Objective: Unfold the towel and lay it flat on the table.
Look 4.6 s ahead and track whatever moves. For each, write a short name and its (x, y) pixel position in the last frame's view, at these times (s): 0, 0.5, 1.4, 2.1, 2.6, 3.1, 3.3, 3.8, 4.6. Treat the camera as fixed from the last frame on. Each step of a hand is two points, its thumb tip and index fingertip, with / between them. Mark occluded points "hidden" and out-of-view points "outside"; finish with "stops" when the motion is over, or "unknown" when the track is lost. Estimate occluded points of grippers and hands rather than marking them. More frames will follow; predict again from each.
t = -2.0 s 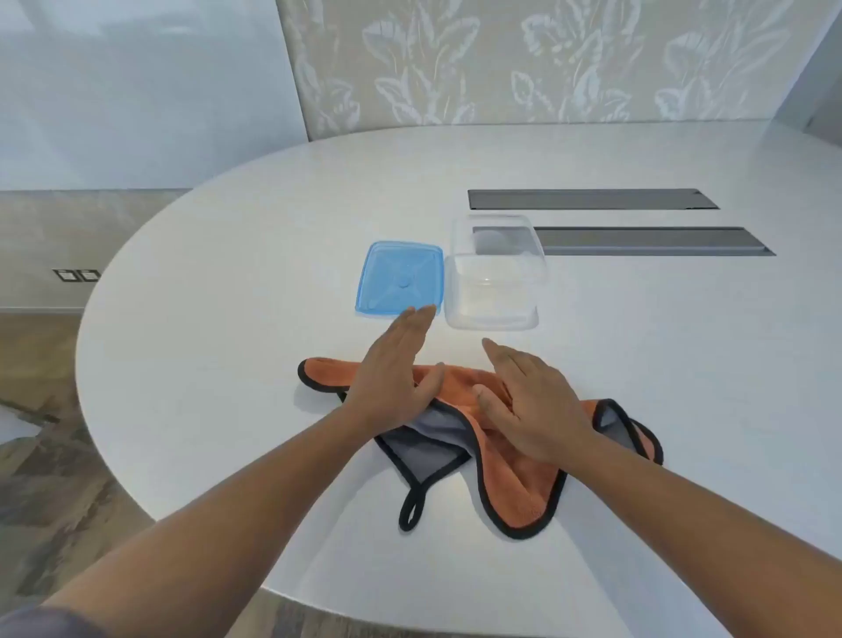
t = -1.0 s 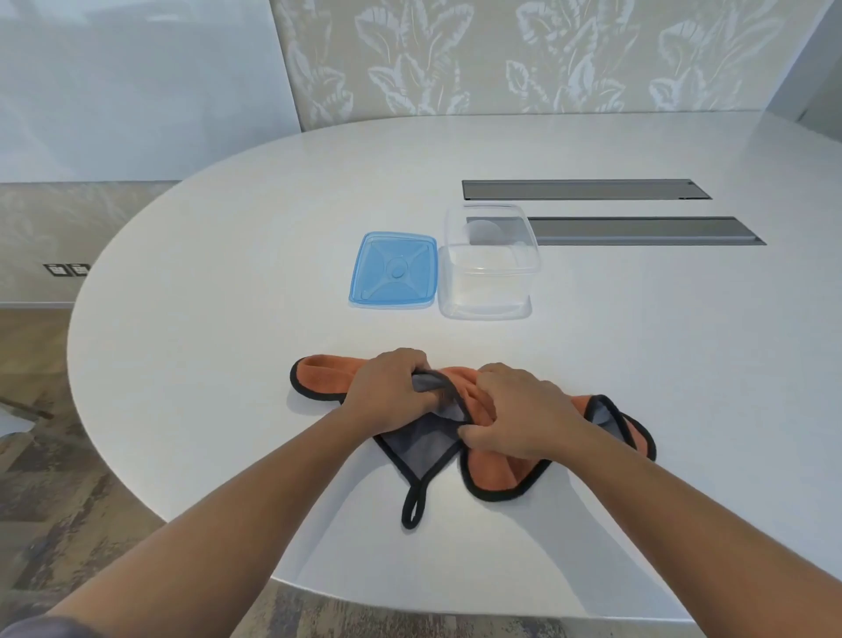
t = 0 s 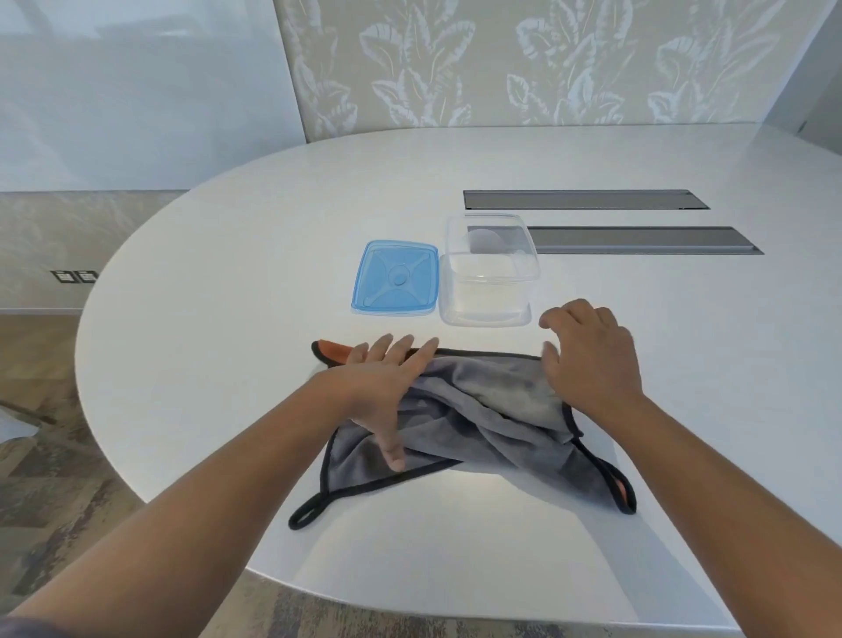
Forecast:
orange and grey towel: (463, 414) (466, 415) (464, 422) (463, 424) (458, 413) (466, 432) (466, 434) (467, 436) (470, 440)
left hand: (399, 469)/(435, 343) (455, 449)/(455, 365) (466, 455)/(447, 366) (513, 546)/(501, 473) (496, 440)/(504, 446) (533, 502)/(485, 497) (518, 482)/(511, 483) (513, 523)/(518, 416) (496, 550)/(516, 417)
right hand: (557, 347)/(548, 328) (502, 413)/(516, 381) (493, 447)/(498, 365) (514, 472)/(500, 373) (516, 447)/(500, 375) (529, 477)/(501, 376) (511, 462)/(500, 377) (505, 398)/(510, 360) (504, 403)/(509, 358)

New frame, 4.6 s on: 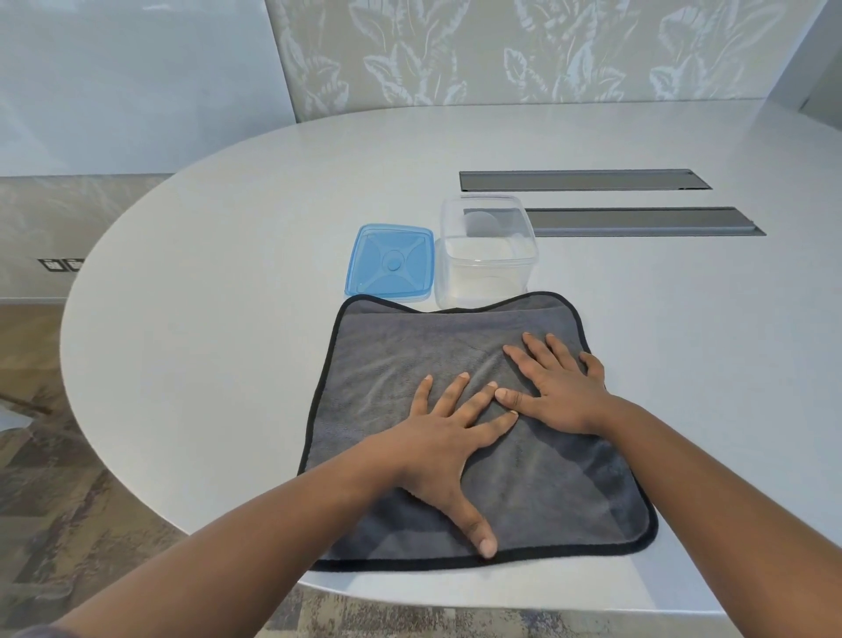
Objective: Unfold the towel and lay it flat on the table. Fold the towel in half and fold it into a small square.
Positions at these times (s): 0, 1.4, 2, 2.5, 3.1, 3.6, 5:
orange and grey towel: (467, 428) (464, 431) (459, 430) (464, 411) (465, 376) (460, 391) (462, 386)
left hand: (493, 538)/(514, 404) (419, 322)/(399, 308) (363, 318)/(351, 301) (349, 291)/(346, 287) (355, 269)/(366, 274) (350, 314)/(346, 298) (354, 361)/(345, 319)
right hand: (501, 390)/(507, 344) (490, 369)/(507, 344) (551, 325)/(560, 301) (567, 299)/(568, 291) (566, 278)/(571, 271) (567, 313)/(583, 309) (573, 347)/(574, 324)

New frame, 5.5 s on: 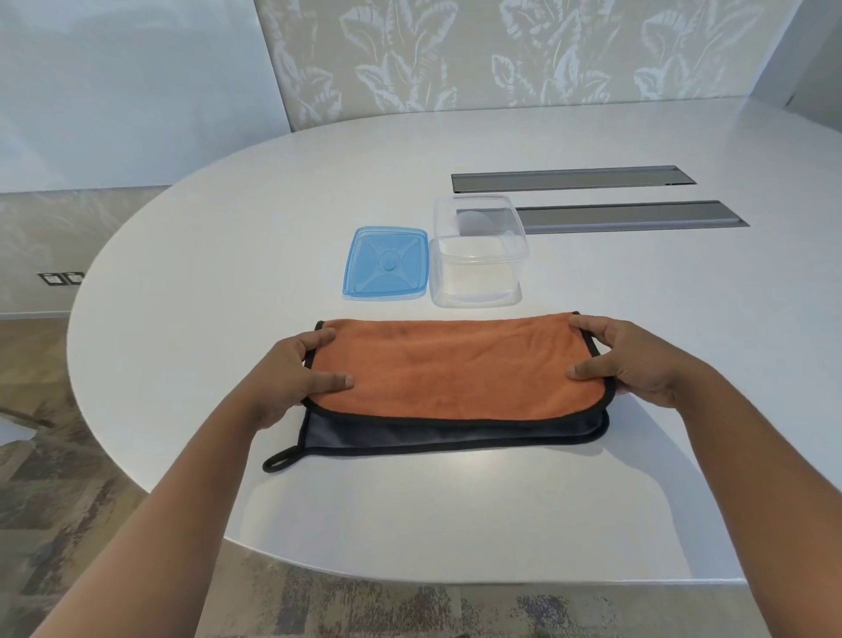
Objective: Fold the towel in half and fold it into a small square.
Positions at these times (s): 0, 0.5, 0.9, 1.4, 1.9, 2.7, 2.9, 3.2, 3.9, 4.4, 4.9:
left hand: (353, 383)/(339, 333) (357, 407)/(337, 348) (354, 423)/(339, 348) (356, 433)/(337, 353) (350, 443)/(330, 352) (335, 320)/(311, 322) (326, 327)/(333, 331) (328, 328)/(330, 316) (404, 356)/(389, 326) (423, 371)/(390, 332) (463, 382)/(442, 327)
right hand: (567, 377)/(562, 320) (565, 393)/(560, 330) (568, 391)/(558, 333) (568, 391)/(551, 332) (570, 388)/(547, 337) (552, 314)/(572, 301) (557, 325)/(549, 310) (568, 334)/(557, 310) (513, 350)/(512, 321) (496, 357)/(525, 320) (490, 357)/(513, 321)

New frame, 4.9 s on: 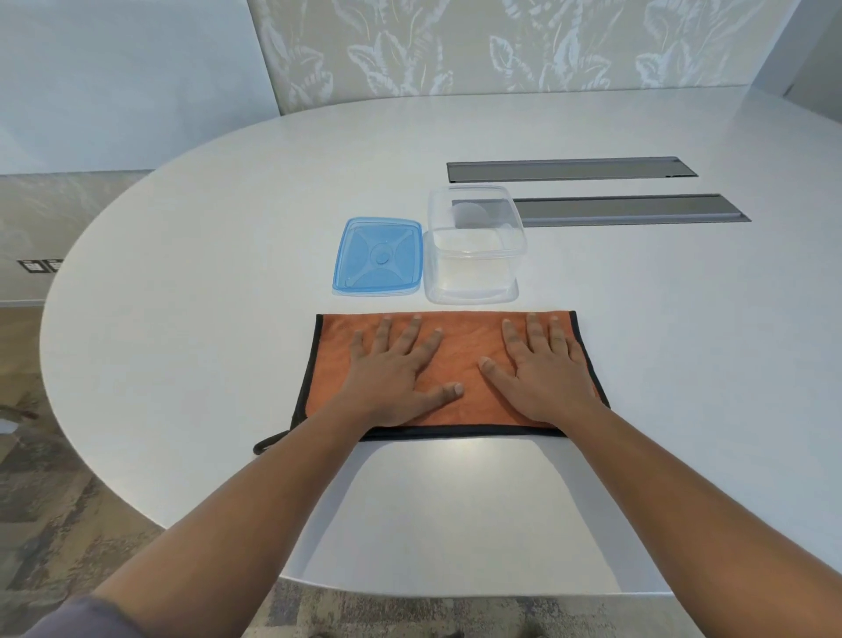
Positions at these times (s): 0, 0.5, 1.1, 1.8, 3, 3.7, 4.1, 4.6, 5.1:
orange and grey towel: (450, 374) (448, 373) (450, 372) (469, 366) (502, 369) (504, 371) stops
left hand: (457, 383)/(436, 324) (362, 341)/(329, 311) (332, 349)/(326, 350) (461, 296)/(461, 282) (437, 425)/(484, 362) (443, 418)/(487, 351) (471, 414)/(505, 362) (508, 440)/(518, 384) (501, 371)/(509, 327)
right hand: (485, 357)/(509, 318) (457, 327)/(480, 298) (422, 325)/(442, 297) (455, 282)/(429, 298) (537, 329)/(518, 334) (555, 354)/(536, 316) (550, 353)/(532, 317) (559, 394)/(547, 308) (517, 348)/(522, 314)

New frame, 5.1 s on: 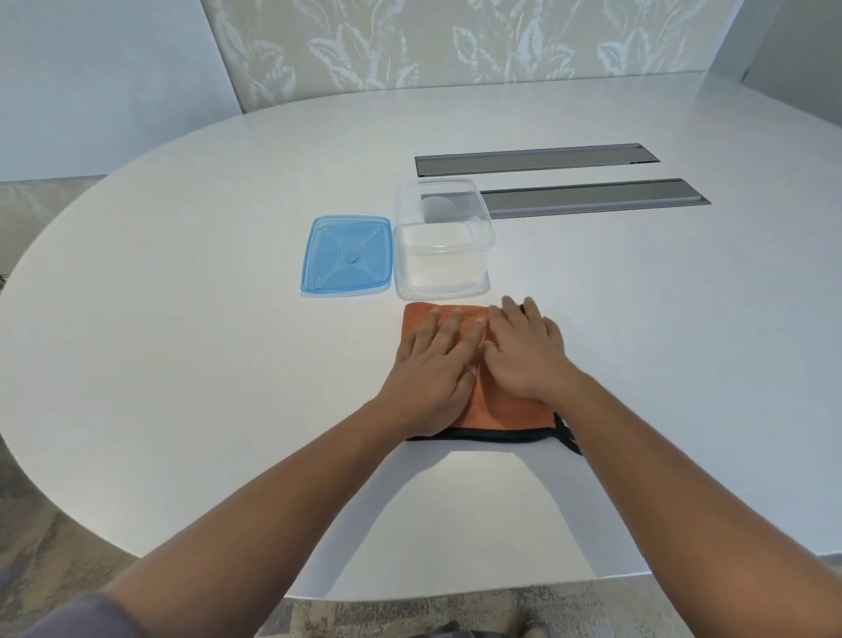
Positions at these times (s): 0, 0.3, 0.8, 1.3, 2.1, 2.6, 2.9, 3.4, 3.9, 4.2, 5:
orange and grey towel: (476, 371) (473, 370) (423, 365) (419, 362) (418, 361) (414, 360) (422, 354) (430, 353) (425, 357) (428, 357) (433, 360)
left hand: (474, 365)/(480, 321) (483, 374)/(466, 324) (430, 369)/(413, 319) (410, 341)/(382, 303) (377, 345)/(357, 321) (397, 324)/(392, 278) (408, 318)/(416, 281) (429, 318)/(417, 285) (423, 323)/(423, 293) (436, 325)/(429, 294) (462, 342)/(448, 302)
right hand: (489, 340)/(493, 306) (482, 342)/(499, 308) (429, 336)/(445, 302) (427, 335)/(455, 299) (388, 313)/(404, 288) (388, 296)/(374, 288) (423, 292)/(387, 287) (451, 290)/(405, 288) (429, 294)/(400, 298) (447, 306)/(410, 306) (451, 309)/(445, 313)

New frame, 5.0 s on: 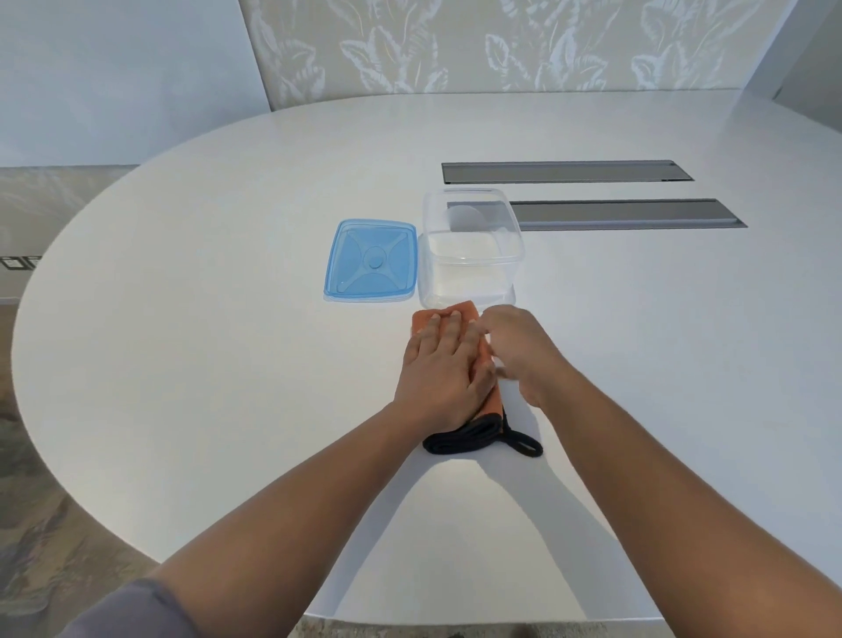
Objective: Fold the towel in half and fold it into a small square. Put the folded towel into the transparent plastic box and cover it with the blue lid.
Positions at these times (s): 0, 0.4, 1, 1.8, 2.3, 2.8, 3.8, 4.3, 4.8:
orange and grey towel: (457, 376) (451, 379) (449, 379) (454, 375) (454, 370) (460, 340) (472, 206) (469, 235) (467, 235)
left hand: (487, 359)/(474, 316) (479, 376)/(462, 318) (482, 350)/(475, 312) (411, 324)/(392, 305) (453, 328)/(442, 325) (448, 296)/(442, 295) (455, 206)/(469, 169) (456, 243)/(461, 228) (471, 249)/(467, 253)
right hand: (479, 325)/(473, 329) (449, 343)/(463, 312) (451, 357)/(485, 325) (446, 364)/(475, 332) (453, 359)/(474, 329) (478, 312)/(470, 319) (490, 197)/(496, 175) (477, 227)/(476, 215) (473, 231)/(470, 225)

